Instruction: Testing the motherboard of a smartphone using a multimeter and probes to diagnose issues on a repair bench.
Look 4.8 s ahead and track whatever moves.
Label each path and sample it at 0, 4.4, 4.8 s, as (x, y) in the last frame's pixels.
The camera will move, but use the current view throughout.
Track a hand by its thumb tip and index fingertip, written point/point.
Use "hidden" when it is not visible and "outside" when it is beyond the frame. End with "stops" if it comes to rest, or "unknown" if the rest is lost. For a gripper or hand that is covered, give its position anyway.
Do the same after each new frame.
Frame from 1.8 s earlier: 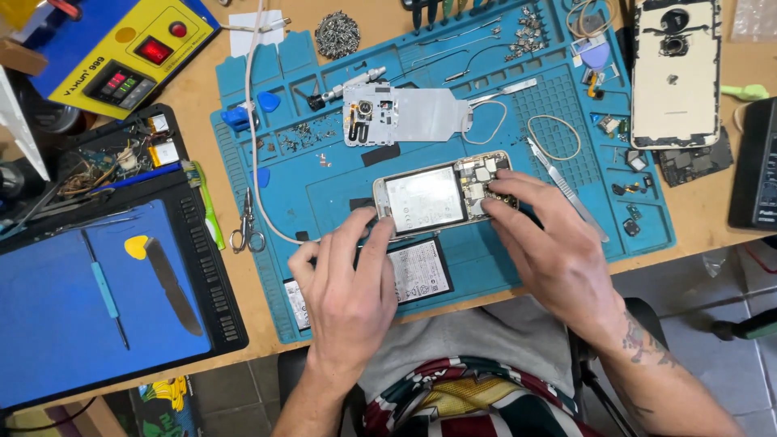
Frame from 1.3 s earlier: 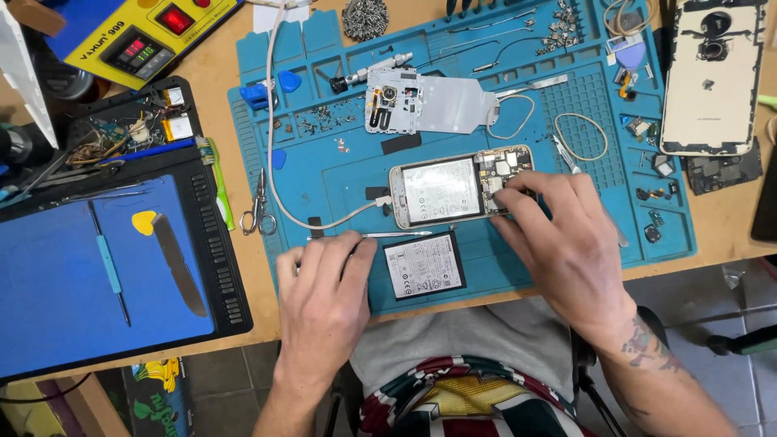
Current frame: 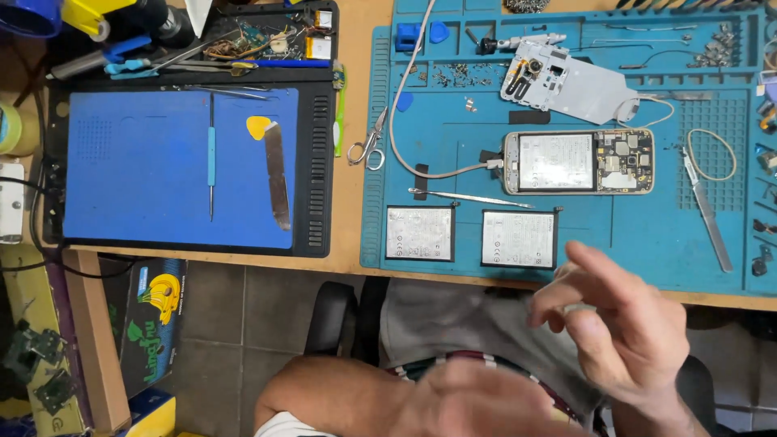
right hand: (593, 319)/(595, 249) outside outside

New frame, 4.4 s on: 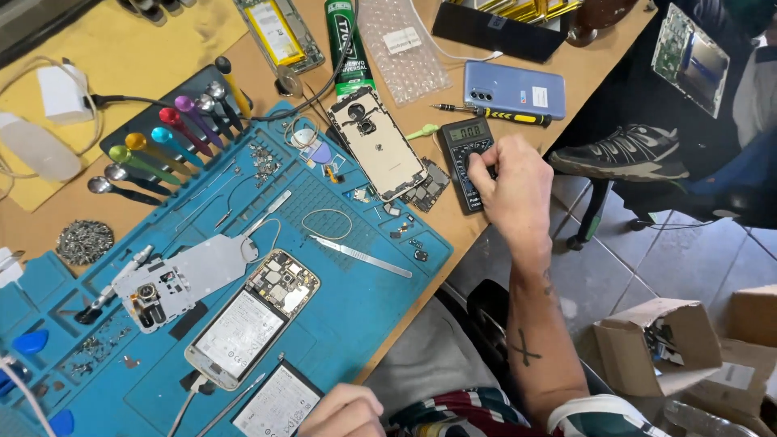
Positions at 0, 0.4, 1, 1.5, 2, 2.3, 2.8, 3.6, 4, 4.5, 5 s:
metal scalpel: (362, 256) (362, 256) (362, 256) (362, 256) (362, 256) (362, 256) (362, 256) (339, 253) (348, 250) (354, 260) (358, 262)
right hand: (476, 156)/(491, 169) (477, 155)/(490, 171) (476, 165)/(480, 158) (477, 164)/(477, 156) (477, 161)/(473, 156) (478, 161)/(473, 159) (478, 160)/(473, 161) (358, 265)/(367, 256) (366, 257)/(376, 252) (374, 269)/(379, 271) (372, 266)/(376, 259)

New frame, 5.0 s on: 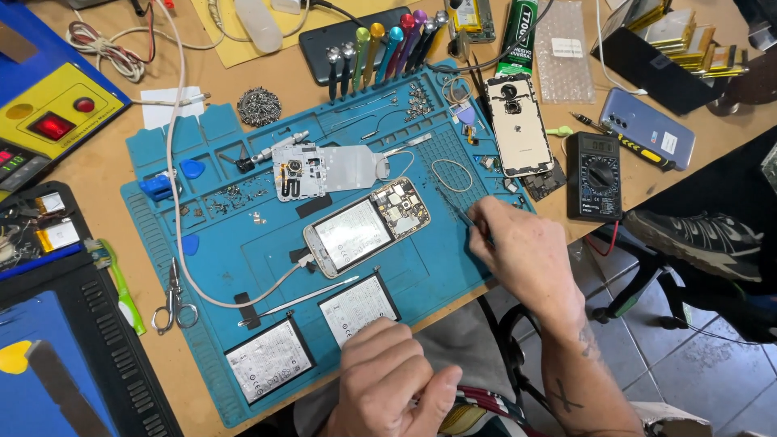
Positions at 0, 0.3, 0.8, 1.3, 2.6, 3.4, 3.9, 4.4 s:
metal scalpel: (466, 218) (463, 224) (477, 227) (475, 213) (403, 281) (216, 378) (89, 430) outside
left hand: (455, 367)/(410, 399) (461, 366)/(412, 396) (460, 376)/(410, 407) (464, 370)/(412, 403) (430, 316)/(435, 285) (217, 357)/(227, 349) (92, 427)/(87, 420) outside
right hand: (476, 228)/(483, 222) (496, 245)/(485, 239) (496, 245)/(489, 227) (481, 220)/(479, 205) (436, 312)/(448, 241) (416, 276)/(401, 242) (409, 276)/(397, 257) (414, 273)/(400, 262)

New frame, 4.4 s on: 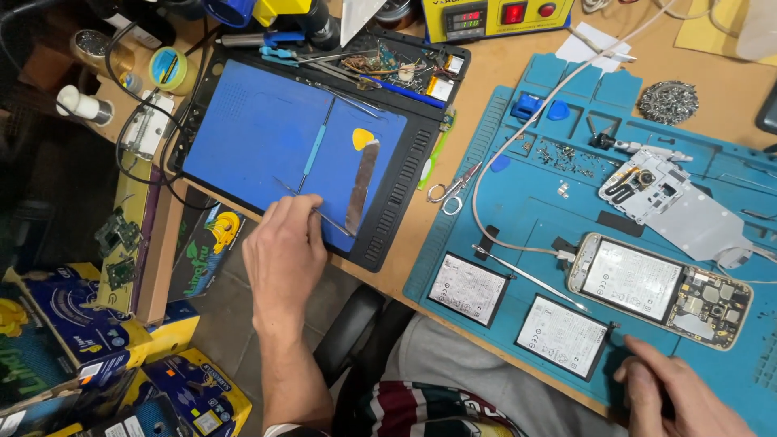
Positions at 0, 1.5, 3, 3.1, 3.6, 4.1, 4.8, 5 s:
metal scalpel: (316, 209) (291, 146) stops
white rubber band: outside outside outside outside outside outside (758, 260) (765, 264)
white rubber band: (753, 260) (753, 260) (753, 260) (753, 260) (753, 260) (753, 260) (742, 263) (767, 269)
left hand: (311, 214)/(316, 203) (518, 238)/(513, 247) (523, 230)/(518, 222) (533, 246)/(529, 239) (565, 321)/(555, 316) (563, 323)/(554, 314) (565, 320)/(554, 310) (569, 320)/(557, 310)
right hand: (633, 358)/(624, 334) (635, 366)/(625, 341) (674, 355)/(732, 315) (686, 356)/(740, 325) outside outside (756, 270)/(774, 287) outside

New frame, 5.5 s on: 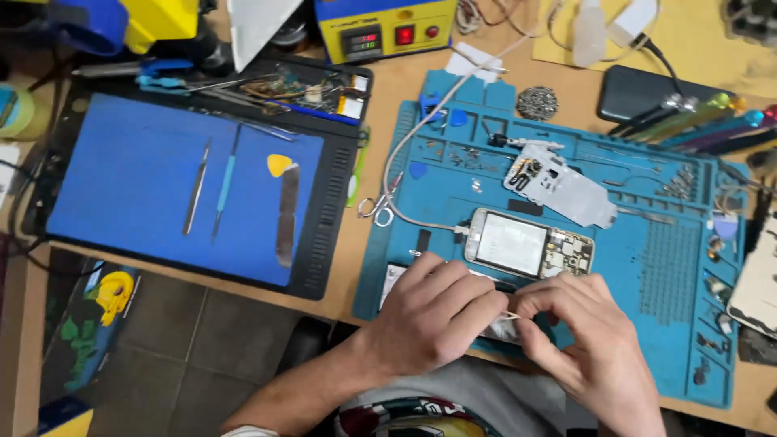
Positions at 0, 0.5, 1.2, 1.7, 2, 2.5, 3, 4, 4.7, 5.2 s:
white rubber band: (510, 316) (379, 256) (256, 201) (250, 204) stops
white rubber band: (506, 318) (371, 265) (243, 216) (250, 242) (255, 237) (249, 248) (236, 195) (299, 282) (314, 270) (438, 313)
left hand: (502, 300)/(497, 300) (369, 232)/(356, 243) (235, 203)/(219, 190) (241, 223)/(235, 214) (238, 235)/(237, 243) (260, 268)/(228, 233) (230, 228)/(227, 211) (242, 244)/(240, 260) (296, 266)/(285, 276) (412, 302)/(400, 313)
right hand: (520, 316)/(527, 323) (556, 311)/(555, 293) (609, 294)/(620, 278) (616, 290)/(626, 278) (612, 290)/(621, 278) (610, 291)/(620, 279) (609, 293)/(618, 283) (611, 293)/(617, 283) (618, 292)/(619, 287) (459, 367)/(459, 315)

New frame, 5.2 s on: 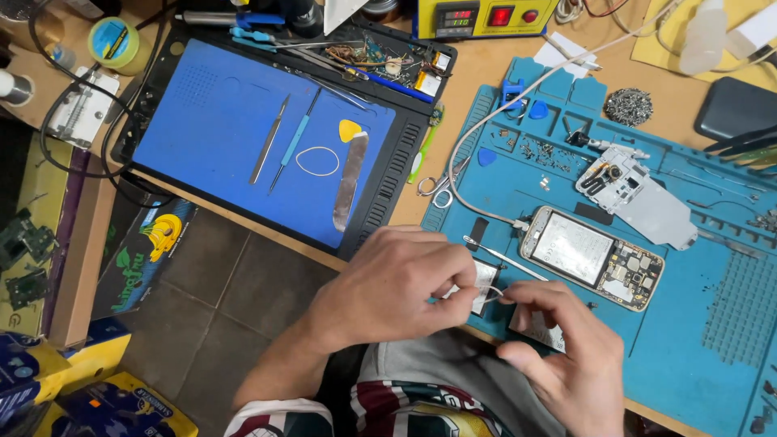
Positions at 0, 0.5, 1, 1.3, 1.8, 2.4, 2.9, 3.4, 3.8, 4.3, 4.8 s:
white rubber band: (489, 294) (504, 319) (521, 321) (519, 320) (525, 323) (521, 302) (521, 309) (531, 323) (501, 342) (489, 358) (498, 340)
left hand: (466, 278)/(454, 286) (490, 293)/(476, 297) (497, 310)/(493, 303) (492, 306)/(488, 298) (495, 314)/(499, 308) (497, 286)/(496, 273) (499, 289)/(498, 281) (511, 326)/(523, 320) (498, 378)/(482, 356) (475, 392)/(458, 358) (452, 363)/(439, 331)
right hand: (503, 351)/(507, 302) (505, 346)/(517, 310) (528, 327)/(521, 328) (544, 328)/(522, 329) (544, 328)/(525, 326) (529, 321)/(518, 324) (530, 325)/(521, 327) (545, 339)/(532, 345) (511, 349)/(509, 355) (505, 383)/(502, 382) (554, 373)/(546, 381)

